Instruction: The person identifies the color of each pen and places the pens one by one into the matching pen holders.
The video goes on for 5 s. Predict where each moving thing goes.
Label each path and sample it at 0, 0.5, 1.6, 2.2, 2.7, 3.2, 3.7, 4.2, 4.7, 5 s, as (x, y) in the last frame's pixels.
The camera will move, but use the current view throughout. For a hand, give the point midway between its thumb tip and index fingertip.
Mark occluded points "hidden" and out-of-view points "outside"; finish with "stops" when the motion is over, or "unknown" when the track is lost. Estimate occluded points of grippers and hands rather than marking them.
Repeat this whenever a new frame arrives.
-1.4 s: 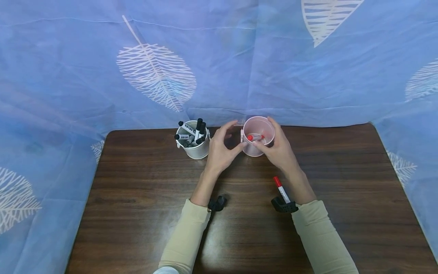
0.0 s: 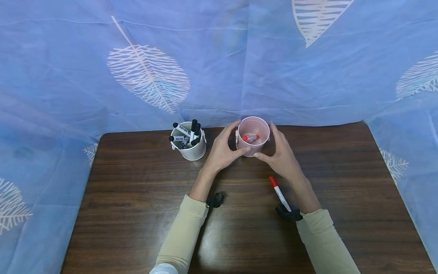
red-capped white marker: hidden hidden (302, 191) (302, 191) (302, 191) (302, 191) (302, 191) (297, 185) (297, 182) (299, 171)
right hand: (268, 139) (275, 142) (289, 151) (292, 159) (300, 169) (306, 177) (302, 185) (304, 184) (305, 181) (307, 171)

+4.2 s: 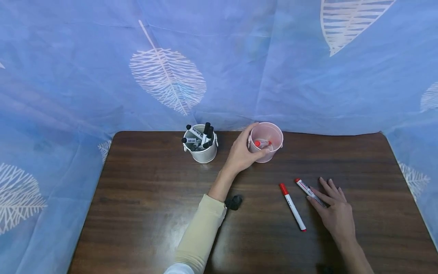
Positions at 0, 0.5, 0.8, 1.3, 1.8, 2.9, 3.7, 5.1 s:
red-capped white marker: (312, 195) (313, 192) (315, 181) (314, 169) (311, 165) (285, 143) (265, 131) (266, 123)
right hand: (316, 194) (318, 191) (319, 181) (319, 168) (316, 164) (289, 142) (269, 131) (269, 123)

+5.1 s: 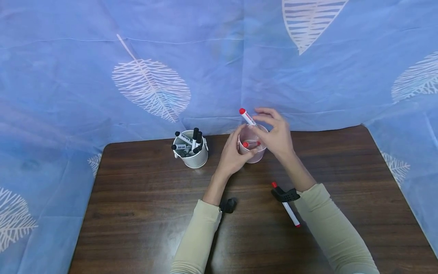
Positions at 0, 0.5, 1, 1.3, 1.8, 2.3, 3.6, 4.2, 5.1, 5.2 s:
red-capped white marker: (252, 123) (256, 130) (255, 136) stops
red-capped white marker: (287, 205) (287, 205) (287, 205) (287, 205) (287, 205) (287, 205) (287, 205) (286, 202) (287, 184) (289, 181)
right hand: (256, 123) (262, 128) (268, 134) (270, 135) (278, 146) (284, 155) (284, 191) (285, 199) (290, 185) (290, 181)

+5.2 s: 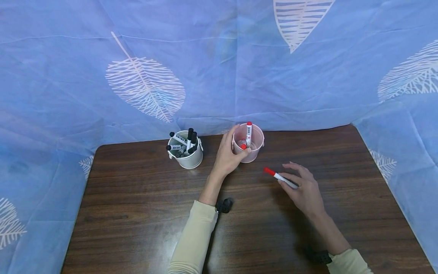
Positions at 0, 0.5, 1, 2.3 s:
red-capped white marker: (283, 179) (284, 163) (274, 141) (255, 121)
right hand: (284, 180) (285, 163) (276, 140) (258, 121)

